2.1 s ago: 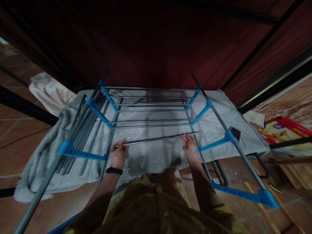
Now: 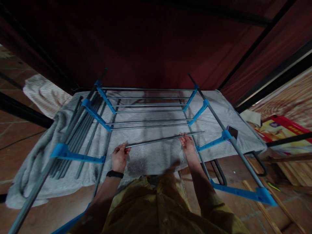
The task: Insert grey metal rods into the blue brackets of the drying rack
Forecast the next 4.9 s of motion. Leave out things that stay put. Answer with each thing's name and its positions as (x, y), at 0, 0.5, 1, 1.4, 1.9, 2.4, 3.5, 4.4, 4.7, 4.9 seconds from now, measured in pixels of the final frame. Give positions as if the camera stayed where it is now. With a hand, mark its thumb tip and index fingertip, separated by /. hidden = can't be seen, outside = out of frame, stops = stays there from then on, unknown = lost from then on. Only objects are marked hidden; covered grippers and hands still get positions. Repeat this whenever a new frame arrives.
grey metal rod: (159, 139) (159, 139) (159, 139) (159, 138) (160, 138) (161, 138) (165, 138) (152, 136) (149, 135) (146, 133)
left hand: (126, 144)/(124, 146) (126, 146)/(125, 145) (126, 145)/(124, 145) (126, 145)/(124, 145) (128, 143)/(126, 145) (129, 142)/(127, 147) (135, 142)/(133, 145) (137, 136)/(136, 136) (132, 133)/(130, 133) (133, 132)/(131, 131)
right hand: (185, 135)/(187, 136) (185, 135)/(187, 136) (184, 136)/(186, 137) (184, 136)/(186, 137) (184, 136)/(186, 137) (183, 136)/(185, 137) (177, 138)/(178, 137) (171, 138)/(172, 137) (177, 138)/(178, 136) (176, 138)/(178, 136)

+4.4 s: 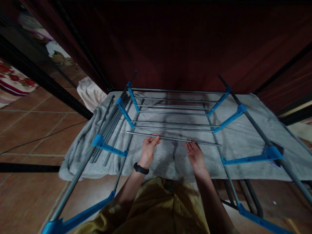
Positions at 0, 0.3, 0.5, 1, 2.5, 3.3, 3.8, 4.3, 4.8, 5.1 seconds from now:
grey metal rod: (173, 138) (170, 136) (167, 135) (160, 134) (151, 132) (149, 129) (144, 121) (145, 113) (155, 105) (169, 103)
left hand: (159, 137)/(157, 136) (155, 133)/(153, 132) (157, 132)/(154, 130) (164, 136)/(162, 133) (161, 136)/(157, 131) (166, 140)/(163, 135) (169, 143)/(166, 138) (171, 146)/(169, 141) (167, 145)/(166, 138) (165, 146)/(166, 139)
right hand: (192, 143)/(193, 142) (199, 144)/(201, 143) (198, 144)/(200, 143) (194, 144)/(194, 145) (198, 157)/(198, 155) (191, 154)/(191, 163) (184, 156)/(182, 165) (176, 158)/(174, 166) (180, 158)/(178, 159) (183, 157)/(181, 159)

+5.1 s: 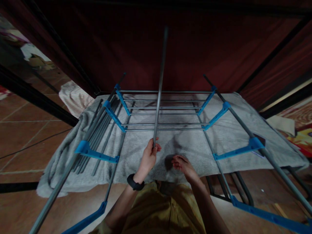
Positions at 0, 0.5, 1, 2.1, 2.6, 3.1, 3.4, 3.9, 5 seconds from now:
grey metal rod: (158, 104) (172, 133) (171, 140) (169, 148) stops
left hand: (157, 147)/(159, 141) (156, 150)/(155, 147) (152, 151)/(150, 149) (149, 155)/(149, 151) (149, 153)/(149, 151) (151, 152)/(152, 150) (152, 152)/(154, 150) (151, 151)/(155, 149) (138, 149)/(140, 146)
right hand: (176, 157)/(175, 159) (185, 151)/(183, 150) (198, 142)/(197, 140) (211, 140)/(211, 140) (210, 141)/(210, 142) (203, 143)/(204, 142) (198, 144)/(199, 144) (196, 146)/(199, 148) (199, 147)/(201, 149)

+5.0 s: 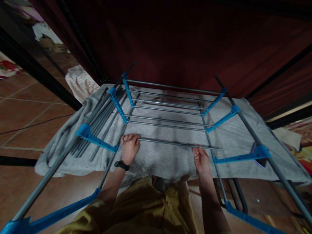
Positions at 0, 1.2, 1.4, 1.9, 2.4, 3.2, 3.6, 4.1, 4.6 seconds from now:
left hand: (138, 141)/(140, 139) (135, 137)/(134, 136) (139, 137)/(137, 137) (143, 138)/(141, 139) (152, 140)/(151, 143) (151, 145)/(155, 141) stops
right hand: (200, 148)/(201, 150) (198, 147)/(200, 149) (195, 146)/(197, 147) (183, 144)/(184, 144) (181, 144)/(182, 144) stops

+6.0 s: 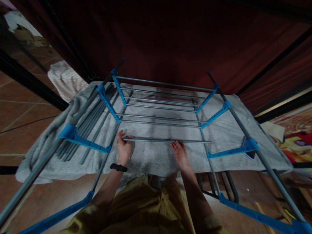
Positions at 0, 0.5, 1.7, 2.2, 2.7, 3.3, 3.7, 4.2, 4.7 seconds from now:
grey metal rod: (166, 140) (165, 141) (162, 139) (157, 138) (156, 138) (152, 138) (146, 137) stops
left hand: (130, 140)/(123, 132) (131, 140)/(117, 134) (132, 137)/(130, 139) (126, 136)/(124, 137) (131, 136)/(130, 138) (137, 136)/(134, 140) (130, 134)/(127, 138) stops
right hand: (176, 142)/(177, 143) (177, 142)/(177, 143) (177, 143)/(178, 143) (178, 143)/(179, 143) (178, 143)/(178, 143) (178, 142)/(178, 143) (178, 143)/(179, 142) (185, 143)/(186, 142) (193, 142)/(194, 141)

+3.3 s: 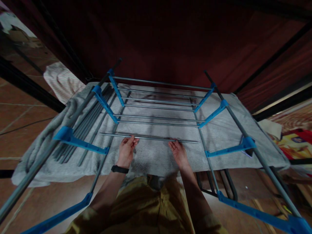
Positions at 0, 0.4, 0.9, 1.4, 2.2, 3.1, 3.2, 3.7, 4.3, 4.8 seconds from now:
grey metal rod: (151, 138) (145, 137) (145, 136) (147, 137) (155, 136) (172, 135) (173, 135) (177, 135) (181, 135) (182, 135)
left hand: (135, 136)/(132, 140) (128, 135)/(125, 139) (127, 135)/(124, 138) (128, 136)/(127, 137) (126, 138)/(126, 137) (135, 138)/(135, 139) (136, 138)/(136, 139) (133, 140)/(132, 140) (132, 140)/(128, 140) (133, 141)/(129, 141)
right hand: (176, 142)/(177, 142) (177, 142)/(177, 142) (184, 142)/(185, 141) (192, 141)/(192, 140) (203, 136)/(202, 138) (203, 134)/(202, 129) (203, 134)/(201, 130) (207, 134)/(207, 130) (213, 133)/(212, 131) (206, 133)/(205, 129)

